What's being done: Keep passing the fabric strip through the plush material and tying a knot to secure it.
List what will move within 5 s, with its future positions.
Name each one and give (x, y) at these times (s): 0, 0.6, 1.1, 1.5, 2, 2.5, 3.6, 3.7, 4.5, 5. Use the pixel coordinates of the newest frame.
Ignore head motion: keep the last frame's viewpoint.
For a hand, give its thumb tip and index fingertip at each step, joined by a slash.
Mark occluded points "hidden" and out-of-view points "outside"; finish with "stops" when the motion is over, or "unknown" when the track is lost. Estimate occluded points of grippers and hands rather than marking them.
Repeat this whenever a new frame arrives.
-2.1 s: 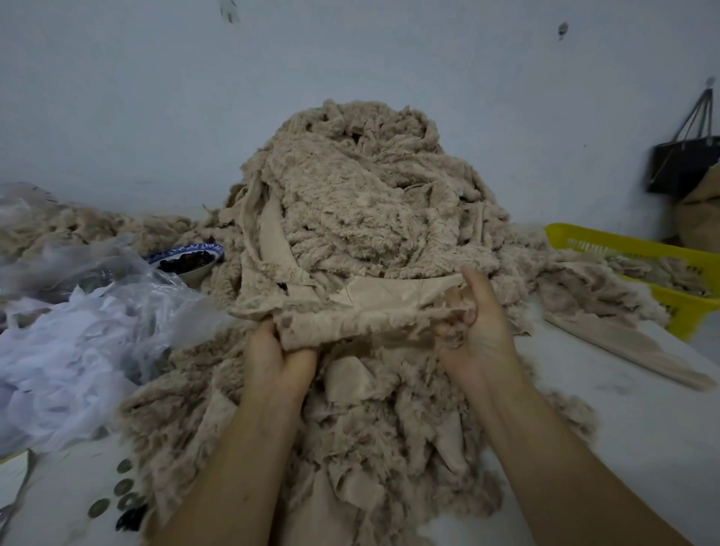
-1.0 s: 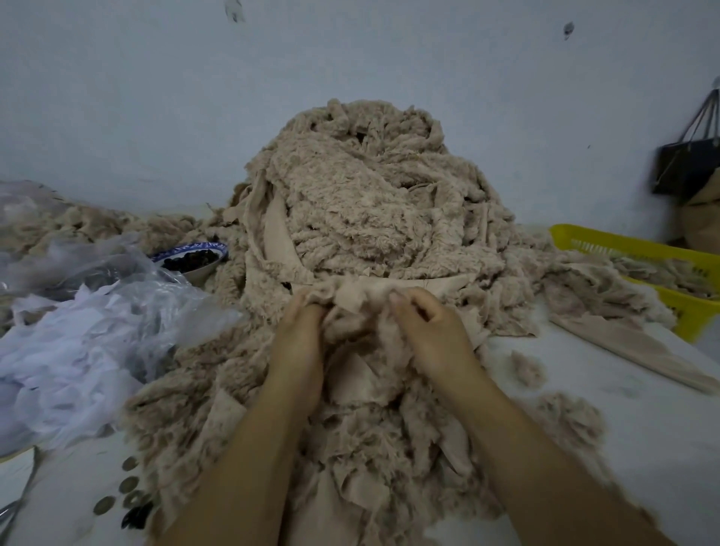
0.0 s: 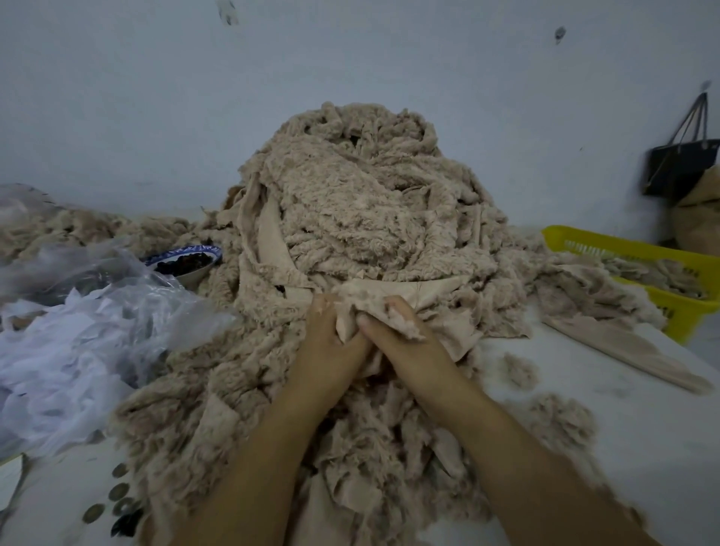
beige plush fabric piece: (371, 315) (590, 263) (574, 327) stops
beige plush fabric piece: hidden (378, 304) (358, 313) (362, 332) (377, 337) (367, 342) (379, 338) (384, 339) (376, 363) (355, 362)
left hand: (380, 317)/(377, 329) (399, 352)/(393, 348) (329, 315)/(334, 305) (331, 321)/(332, 314) (361, 292)/(390, 306) (348, 296)/(372, 316) (396, 332)/(397, 339) (411, 346)/(406, 359) (368, 303)/(384, 313) (325, 293)/(358, 304)
right hand: (355, 311)/(353, 307) (425, 277)/(409, 284) (401, 297)/(395, 316) (399, 307)/(397, 323) (388, 297)/(375, 313) (375, 318)/(380, 331) (381, 299)/(366, 320) (391, 302)/(377, 312) (354, 329)/(359, 354) (359, 310)/(341, 329)

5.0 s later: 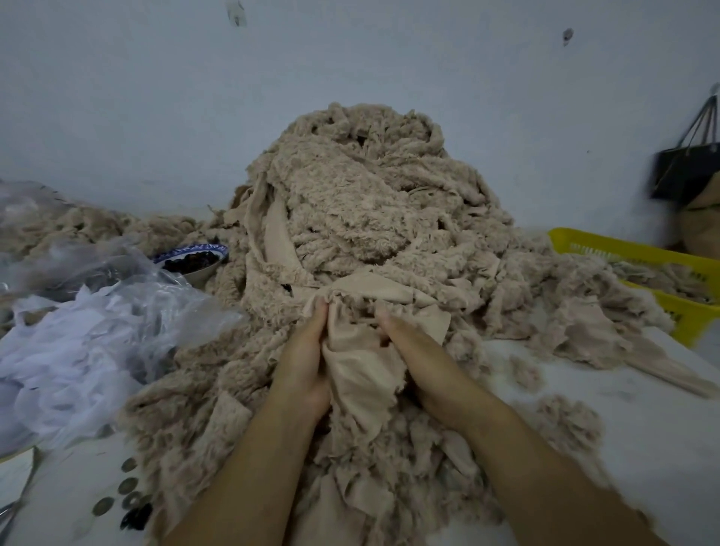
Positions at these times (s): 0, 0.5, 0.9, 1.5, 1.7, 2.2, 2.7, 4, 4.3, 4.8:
beige plush fabric piece: (362, 362) (391, 358) (359, 355) (377, 367) (379, 377) (378, 373) (391, 369) (385, 347) (386, 349) (368, 348)
left hand: (333, 294)/(366, 305) (385, 306)/(407, 334) (338, 293)/(363, 295) (375, 316)/(388, 325) (390, 338)/(391, 359) (347, 297)/(368, 334) (266, 303)/(320, 298) (372, 314)/(386, 314) (381, 349)/(394, 356) (345, 314)/(339, 323)
right hand: (368, 311)/(348, 329) (424, 318)/(414, 314) (381, 296)/(364, 321) (401, 302)/(384, 323) (380, 300)/(358, 320) (377, 308)/(372, 325) (421, 282)/(412, 275) (427, 300)/(400, 307) (392, 304)/(380, 328) (442, 292)/(420, 332)

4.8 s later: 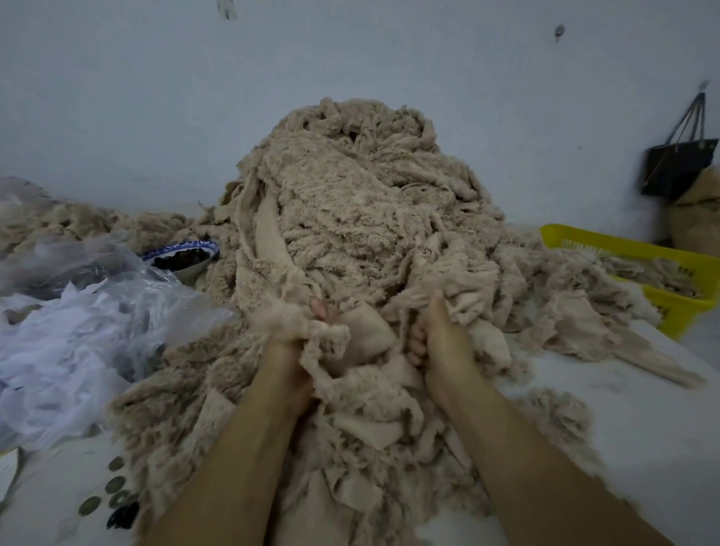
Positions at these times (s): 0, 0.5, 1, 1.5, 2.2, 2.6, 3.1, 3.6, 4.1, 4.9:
beige plush fabric piece: (360, 343) (358, 332) (374, 341) (341, 340) (346, 322) (385, 329) (554, 215) (571, 332) stops
beige plush fabric piece: hidden hidden hidden hidden hidden hidden (373, 338) (362, 328) (370, 299) (354, 318)
left hand: (335, 309)/(329, 317) (326, 280)/(339, 317) (339, 281)/(366, 302) (277, 268)/(315, 276) (249, 292)/(274, 277) (381, 302)/(384, 295) (353, 300)/(361, 298) (331, 304)/(337, 315) (299, 284)/(308, 298) (292, 289)/(319, 295)
right hand: (433, 287)/(411, 327) (366, 309)/(368, 324) (414, 292)/(396, 294) (453, 304)/(436, 310) (396, 280)/(371, 298) (394, 278)/(380, 279) (529, 238)/(460, 235) (369, 328)/(371, 307) (431, 294)/(425, 285) (425, 296)/(418, 279)

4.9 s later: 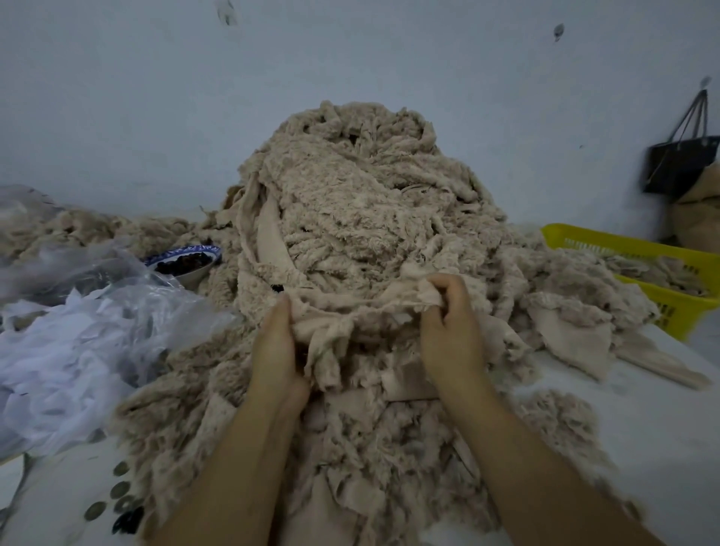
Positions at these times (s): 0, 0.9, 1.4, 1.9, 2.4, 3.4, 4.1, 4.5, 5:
beige plush fabric piece: (354, 321) (347, 325) (390, 312) (377, 322) (371, 323) (336, 326) (323, 320) (318, 302) (334, 306)
left hand: (293, 293)/(320, 299) (343, 310)/(355, 306) (388, 318)/(395, 314) (322, 287)/(361, 309) (369, 316)/(384, 319) (294, 286)/(316, 290) (290, 290)/(314, 289) (287, 290)/(309, 284) (286, 300)/(293, 295)
right hand: (426, 298)/(418, 282) (400, 286)/(349, 309) (385, 298)/(373, 299) (431, 277)/(405, 303) (451, 268)/(401, 276) (381, 295)/(374, 332) (380, 317)/(379, 341) (368, 303)/(345, 356) (443, 289)/(408, 314)

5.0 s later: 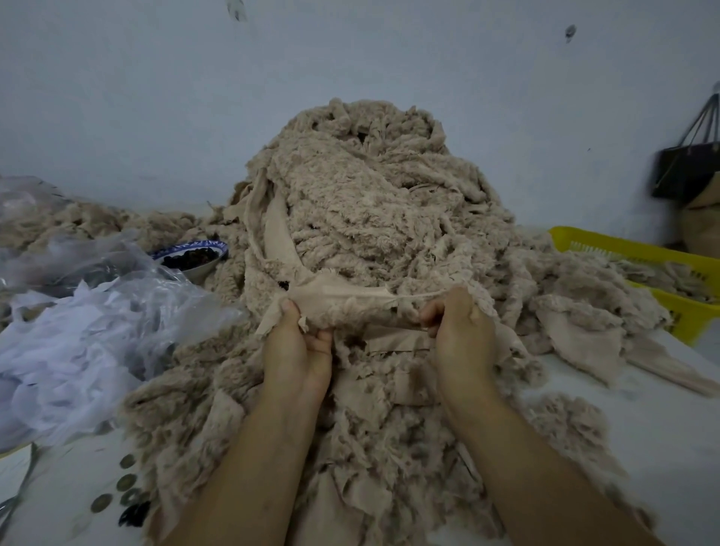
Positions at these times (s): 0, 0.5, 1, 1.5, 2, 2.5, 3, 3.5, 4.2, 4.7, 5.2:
beige plush fabric piece: (343, 304) (317, 303) (358, 312) (394, 322) (377, 326) (556, 269) stops
beige plush fabric piece: hidden hidden hidden hidden hidden (387, 337) (409, 318) (401, 346) (408, 351) (385, 354) (388, 354)
left hand: (294, 297)/(301, 292) (321, 322)/(332, 308) (346, 283)/(380, 290) (365, 282)/(376, 288) (339, 289)/(360, 292) (376, 325)/(369, 342) (403, 322)/(410, 343) (389, 304)/(384, 308) (417, 331)/(408, 301) (373, 310)/(364, 330) (361, 300)/(378, 305)
right hand: (453, 290)/(418, 314) (393, 320)/(407, 353) (375, 314)/(389, 335) (410, 280)/(406, 305) (379, 312)/(373, 300) (398, 317)/(390, 314) (420, 276)/(387, 292) (389, 300)/(370, 309) (415, 277)/(378, 293) (394, 298)/(378, 312) (407, 289)/(396, 305)

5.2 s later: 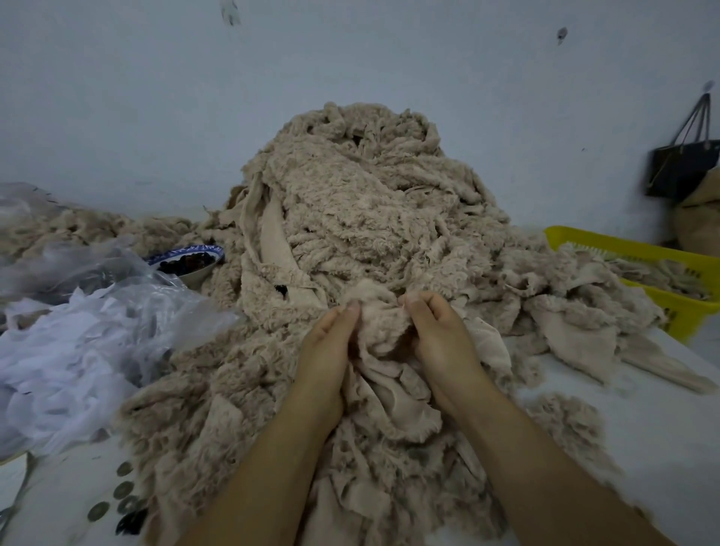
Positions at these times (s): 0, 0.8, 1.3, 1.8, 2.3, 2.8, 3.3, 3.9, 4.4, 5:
beige plush fabric piece: (386, 358) (386, 356) (375, 367) (395, 346) (426, 330) (424, 316) (378, 330) (330, 309) (339, 312) (373, 315)
left hand: (358, 304)/(375, 308) (353, 290)/(377, 303) (347, 290)/(372, 304) (352, 297)/(370, 338) (403, 332)/(387, 293) (330, 306)/(329, 297) (374, 304)/(385, 299) (284, 297)/(291, 279) (318, 297)/(333, 289) (367, 294)/(385, 302)
right hand: (403, 292)/(393, 309) (422, 284)/(396, 290) (372, 303)/(366, 318) (444, 274)/(432, 274) (441, 271)/(418, 272) (466, 272)/(441, 270) (394, 290)/(367, 290) (403, 289)/(422, 325) (355, 338)/(364, 370) (377, 314)/(370, 310)

